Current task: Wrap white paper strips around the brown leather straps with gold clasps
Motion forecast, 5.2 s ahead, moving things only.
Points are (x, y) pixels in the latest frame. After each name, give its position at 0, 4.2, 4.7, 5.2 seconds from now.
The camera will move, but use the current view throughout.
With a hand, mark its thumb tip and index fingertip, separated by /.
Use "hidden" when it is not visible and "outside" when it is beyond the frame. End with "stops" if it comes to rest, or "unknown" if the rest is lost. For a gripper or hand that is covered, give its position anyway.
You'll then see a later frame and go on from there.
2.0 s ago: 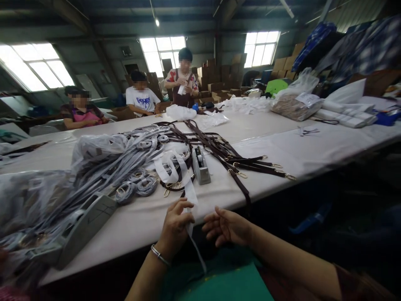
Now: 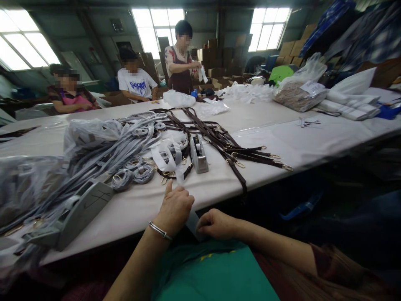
white paper sleeve strip: (193, 222) (199, 209) (205, 201) (213, 191)
brown leather strap with gold clasps: (189, 163) hidden (193, 197) (204, 209)
right hand: (202, 232)/(198, 236) (195, 216)/(196, 218) unknown

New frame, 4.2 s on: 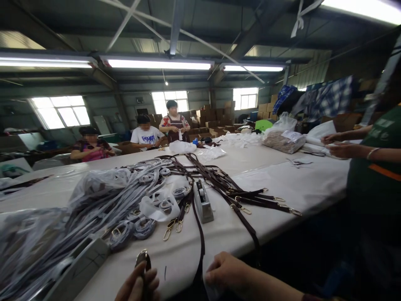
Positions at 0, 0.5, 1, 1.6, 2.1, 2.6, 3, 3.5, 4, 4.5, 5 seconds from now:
white paper sleeve strip: (209, 273) (216, 259) (225, 244) (233, 234) (243, 223) (223, 224) (233, 210) (238, 227) (232, 233) (244, 242) (239, 233)
brown leather strap with gold clasps: hidden (202, 248) (214, 265) (220, 247) (226, 248) (221, 254) (218, 252) (217, 248) (218, 243) (224, 248) (210, 245)

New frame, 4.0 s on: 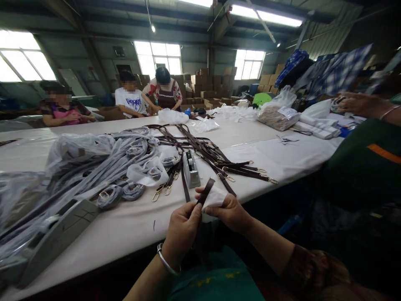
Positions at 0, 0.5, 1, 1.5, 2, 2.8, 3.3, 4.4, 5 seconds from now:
white paper sleeve strip: (215, 196) (224, 204) (221, 196) (206, 206) (211, 200) (210, 206) (211, 211) (224, 229) (215, 211)
brown leather strap with gold clasps: (200, 205) (205, 208) (192, 206) (194, 210) (197, 209) (198, 211) (203, 210) (208, 214) (194, 214)
left hand: (203, 205)/(204, 216) (204, 211)/(203, 227) (190, 209)/(196, 220) (193, 211)/(198, 223) (194, 211)/(200, 223) (198, 219)/(198, 231) (202, 208)/(204, 215) (226, 218)/(218, 222) (212, 217)/(206, 221)
right hand: (206, 212)/(199, 191) (213, 219)/(203, 202) (212, 209)/(204, 199) (208, 203)/(193, 202) (201, 210)/(195, 202) (198, 221)/(193, 211) (197, 222)/(197, 224) (223, 237)/(225, 247) (212, 210)/(213, 217)

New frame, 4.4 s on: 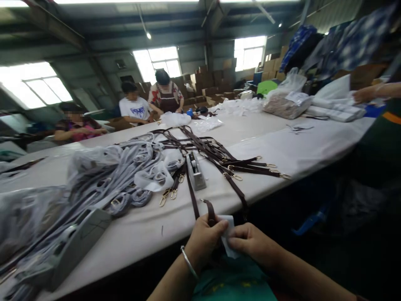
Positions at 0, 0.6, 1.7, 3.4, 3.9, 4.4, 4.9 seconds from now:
white paper sleeve strip: (228, 234) (218, 216) (233, 207) (209, 215) (206, 223) (206, 232) (203, 225)
brown leather strap with gold clasps: (211, 219) (196, 220) (219, 231) (207, 231) (196, 223) (200, 261) (201, 250)
left hand: (229, 223)/(222, 226) (214, 222)/(210, 227) (219, 237)/(223, 226) (212, 230)/(216, 222) unknown
right hand: (227, 243)/(231, 253) (214, 215)/(216, 221) (231, 193)/(233, 202) (214, 221)/(211, 216) (210, 242)/(211, 241) (213, 251)/(212, 255) (210, 231)/(210, 235)

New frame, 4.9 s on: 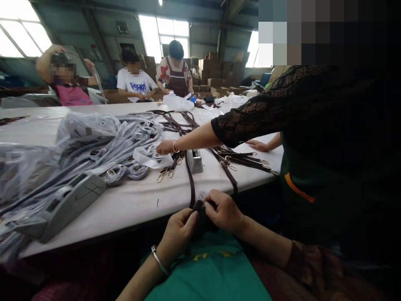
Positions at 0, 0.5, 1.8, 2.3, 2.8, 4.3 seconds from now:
white paper sleeve strip: (202, 198) (198, 195) (199, 192) (202, 189) (212, 188) (216, 188)
brown leather strap with gold clasps: (198, 217) (196, 213) (198, 214) (198, 212) (203, 215) (207, 217)
left hand: (199, 213)/(198, 225) (194, 204)/(198, 212) (202, 232)/(203, 206) (203, 217)/(207, 208) (202, 214)/(199, 225) (204, 221)/(207, 214)
right hand: (208, 204)/(207, 207) (204, 206)/(201, 210) (208, 201)/(207, 204) (207, 207)/(205, 211) (214, 206)/(213, 210) (216, 203)/(216, 208)

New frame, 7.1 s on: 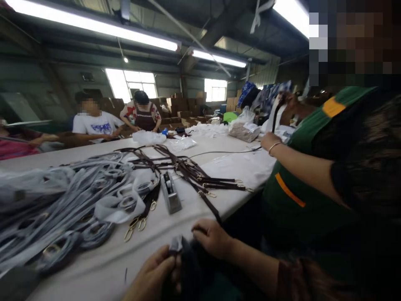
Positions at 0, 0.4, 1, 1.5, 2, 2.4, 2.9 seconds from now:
white paper sleeve strip: (177, 245) (183, 244) (183, 253) (194, 251) (198, 226) (207, 241) (202, 233)
brown leather strap with gold clasps: (188, 263) (183, 275) (186, 281) (177, 264) (127, 261) (153, 198) (155, 198)
left hand: (184, 257)/(183, 258) (189, 264)/(190, 257) (192, 259)/(193, 268) (165, 294)/(167, 275) (185, 197)/(182, 195) (139, 201)/(143, 198) (147, 205)/(157, 196)
right hand: (195, 237)/(192, 237) (187, 253)/(182, 239) (188, 252)/(187, 255) (203, 222)/(203, 227) (182, 182)/(183, 188) (194, 206)/(194, 210) (187, 187)/(187, 185)

